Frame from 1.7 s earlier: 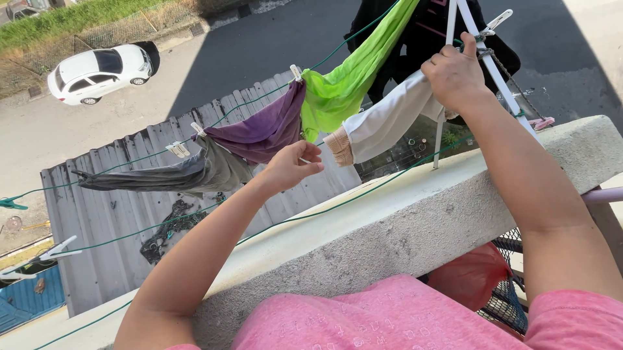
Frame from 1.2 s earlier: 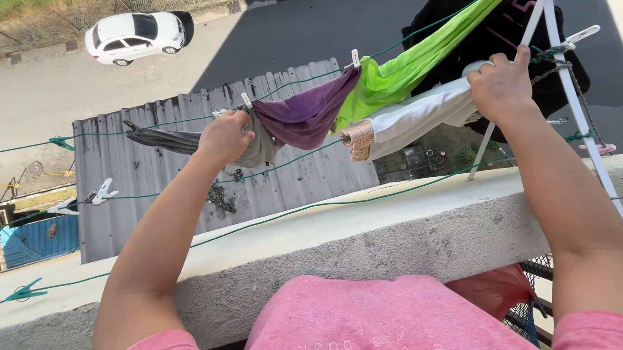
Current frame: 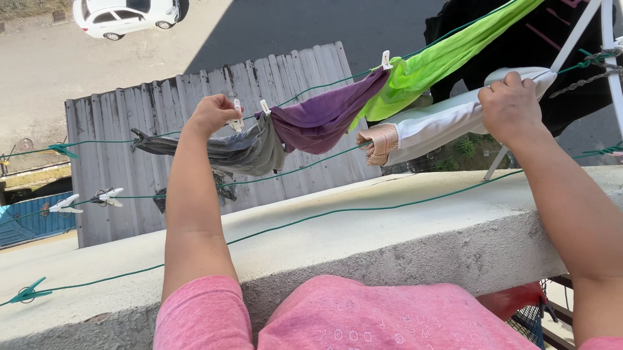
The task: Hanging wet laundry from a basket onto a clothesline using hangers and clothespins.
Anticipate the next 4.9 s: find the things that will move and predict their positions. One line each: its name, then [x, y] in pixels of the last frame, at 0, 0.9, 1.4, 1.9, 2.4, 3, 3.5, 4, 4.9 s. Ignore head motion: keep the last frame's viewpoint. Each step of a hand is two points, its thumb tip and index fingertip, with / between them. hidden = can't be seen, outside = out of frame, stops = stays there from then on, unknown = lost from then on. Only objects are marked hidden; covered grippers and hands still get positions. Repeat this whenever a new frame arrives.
white clothespin: [237, 115] [293, 73] [539, 75] [551, 68] [562, 72] [562, 72] hidden hidden hidden
white garment with peach waistband: [438, 124] [452, 121] [521, 99] [530, 103] [495, 110] [495, 110] hidden hidden hidden
left hand: [240, 116]/[234, 114] [307, 80]/[300, 64] [541, 84]/[538, 68] [547, 82]/[542, 63] [527, 145]/[536, 118] outside outside outside outside
right hand: [491, 104]/[490, 105] [532, 89]/[527, 93] [560, 73]/[563, 71] [559, 73]/[561, 71] outside outside outside outside outside

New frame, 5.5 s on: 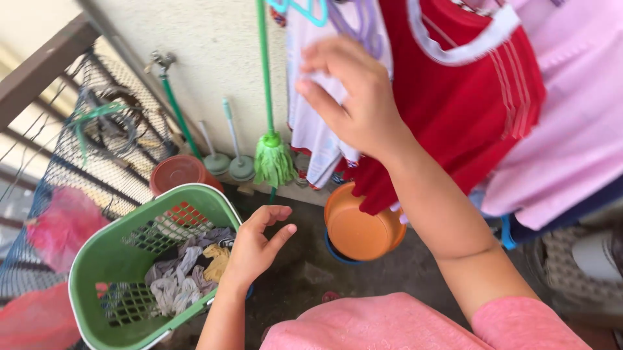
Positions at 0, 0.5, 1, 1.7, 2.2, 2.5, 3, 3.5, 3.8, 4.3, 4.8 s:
turquoise plastic hanger: [300, 10] [314, 5] [203, 104] [153, 216] [165, 226] [166, 228] [152, 207] [96, 231] [105, 209] [44, 228] [159, 221]
small white garment: [173, 285] [173, 285] [173, 285] [173, 285] [173, 291] [180, 294] [154, 260] [132, 255] [123, 256] [91, 277] [86, 307]
left hand: [293, 228]/[286, 212] [198, 259]/[191, 248] [138, 284]/[131, 275] [145, 299]/[139, 300] [189, 301]/[186, 296] [192, 306]/[188, 302] [143, 264]/[135, 258] [107, 258]/[79, 241] [60, 301]/[49, 291] [124, 259]/[108, 265] [18, 311]/[27, 306]
right hand: [302, 83]/[311, 69] outside [212, 109]/[213, 113] [190, 214]/[189, 212] [190, 231]/[190, 230] [193, 234]/[193, 231] [180, 226]/[182, 221] [143, 251]/[147, 234] [155, 212]/[153, 203] [82, 248]/[84, 237] [182, 205]/[185, 205]

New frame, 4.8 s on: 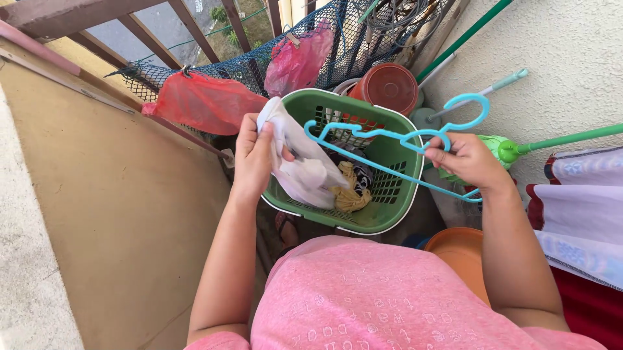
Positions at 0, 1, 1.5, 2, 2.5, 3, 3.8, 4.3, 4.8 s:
turquoise plastic hanger: [399, 148] [325, 114] [260, 130] [287, 126] [367, 112] [413, 107] [425, 132] [425, 136] [418, 129]
small white garment: [300, 160] [301, 156] [284, 162] [306, 140] [358, 136] [394, 129] [407, 139] [400, 140] [405, 146]
pale yellow garment: [350, 192] [350, 192] [350, 192] [350, 192] [350, 192] [350, 192] [343, 186] [343, 187] [330, 146]
left hand: [272, 124]/[278, 124] [284, 133]/[292, 114] [222, 144]/[224, 133] [256, 139]/[258, 132] [331, 111]/[340, 101] [326, 136]/[324, 119] [358, 197]/[363, 194] [347, 192]/[348, 188] [326, 151]/[329, 143]
right hand: [426, 152]/[425, 152] [331, 161]/[335, 148] [347, 182]/[344, 174] [341, 124]/[333, 110] [391, 129]/[402, 125] [440, 122]/[448, 123] [454, 146]/[462, 148] [453, 152]/[459, 155] [451, 153]/[457, 153]

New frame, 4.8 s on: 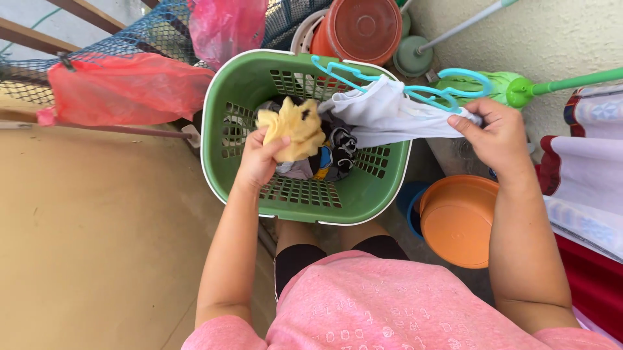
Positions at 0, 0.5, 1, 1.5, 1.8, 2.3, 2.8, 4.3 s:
turquoise plastic hanger: [404, 89] [343, 86] [376, 77] [360, 82] [370, 68] [356, 90] [315, 139] [226, 128]
small white garment: [389, 115] [341, 114] [340, 110] [332, 97] [327, 108] [348, 123] [333, 157] [226, 139]
pale yellow garment: [292, 129] [331, 185] [313, 192] [317, 163] [345, 171] [286, 184] [263, 142] [217, 165]
left hand: [287, 139]/[289, 126] [310, 209]/[331, 183] [272, 217]/[276, 196] [317, 211]/[313, 194] [318, 228]/[317, 225] [250, 158]/[261, 158] [270, 162]/[255, 166] [185, 154]/[181, 155]
right hand: [451, 120]/[458, 119] [369, 175]/[373, 139] [384, 131]/[381, 132] [375, 139]/[375, 142] [390, 123]/[389, 125] [400, 132]/[397, 124] [369, 142]/[376, 137] [337, 132]/[343, 127]

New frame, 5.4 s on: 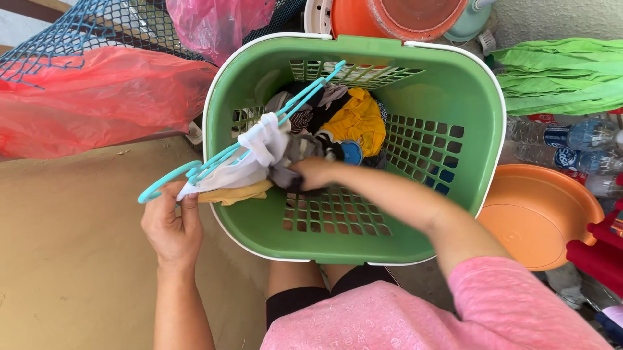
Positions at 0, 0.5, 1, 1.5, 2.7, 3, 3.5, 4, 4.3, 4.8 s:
turquoise plastic hanger: [238, 148] [232, 154] [227, 153] [207, 160] [118, 267] [81, 279] [106, 282] [96, 264] [117, 246] [135, 234]
small white garment: [248, 158] [238, 165] [234, 165] [236, 164] [182, 227] [163, 238] [175, 235] [170, 226] [184, 213] [196, 207]
pale yellow garment: [236, 192] [232, 192] [226, 195] [227, 201] [193, 267] [185, 275] [188, 271] [191, 272] [194, 260] [207, 251]
lavender-grey garment: hidden [360, 101] [371, 103] [371, 103] [371, 103] [371, 103] [371, 103] [343, 97] [373, 122] [387, 161]
pale blue-white garment: [297, 155] [297, 155] [302, 136] [365, 114] [364, 135] stops
bright yellow and blue garment: [355, 124] [346, 166] stops
dark red striped garment: [300, 119] hidden hidden hidden hidden hidden [291, 138] [323, 170] [344, 190] [333, 182]
left hand: [192, 187]/[188, 187] [183, 195]/[179, 190] [178, 197]/[171, 197] [162, 209]/[160, 213] [68, 347]/[66, 343] outside outside outside/[51, 344] [73, 321]/[69, 316] [95, 304]/[88, 307]
right hand: [305, 188]/[296, 173] [366, 124]/[368, 118] [320, 167]/[309, 162] [348, 136]/[336, 130] [274, 167]/[261, 138] [253, 159]/[250, 153] [292, 128]/[282, 110] [316, 136]/[314, 128] [369, 173]/[365, 165] [348, 161]/[353, 154]

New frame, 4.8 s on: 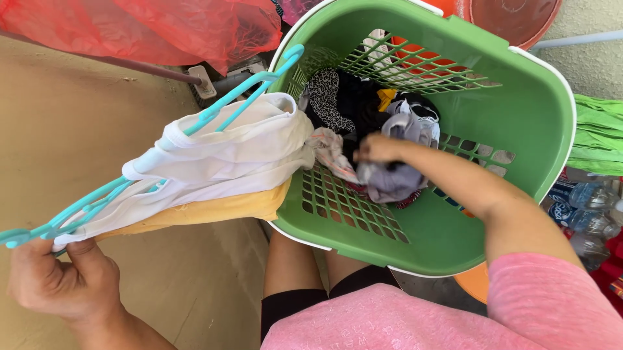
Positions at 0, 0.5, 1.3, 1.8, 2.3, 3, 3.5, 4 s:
turquoise plastic hanger: [141, 170] [127, 181] [164, 168] [172, 164] [182, 158] [196, 154] [233, 149] [182, 227]
small white garment: [214, 160] [214, 168] [231, 166] [227, 163] [231, 158] [244, 153] [247, 157] [203, 235]
pale yellow garment: [214, 210] [209, 225] [220, 217] [213, 213] [222, 203] [234, 196] [233, 197] [176, 283]
lavender-grey garment: [397, 170] [381, 141] [404, 146] [359, 129] [372, 122] [387, 114] [405, 120] [393, 135]
bright yellow and blue garment: [386, 98] [386, 98] [373, 130] [363, 99] stops
left hand: [79, 236]/[68, 238] [60, 245]/[57, 247] [91, 223]/[82, 229] [98, 213]/[91, 213] [108, 201]/[102, 201] [124, 201]/[119, 201] [152, 193]/[146, 197] [74, 293]/[58, 298]
right hand: [360, 160]/[366, 155] [350, 125]/[359, 104] [365, 190]/[358, 178] [375, 170]/[378, 126] [347, 127]/[344, 115] [378, 118]/[384, 118] [422, 138]/[428, 127] [591, 121]/[457, 73]

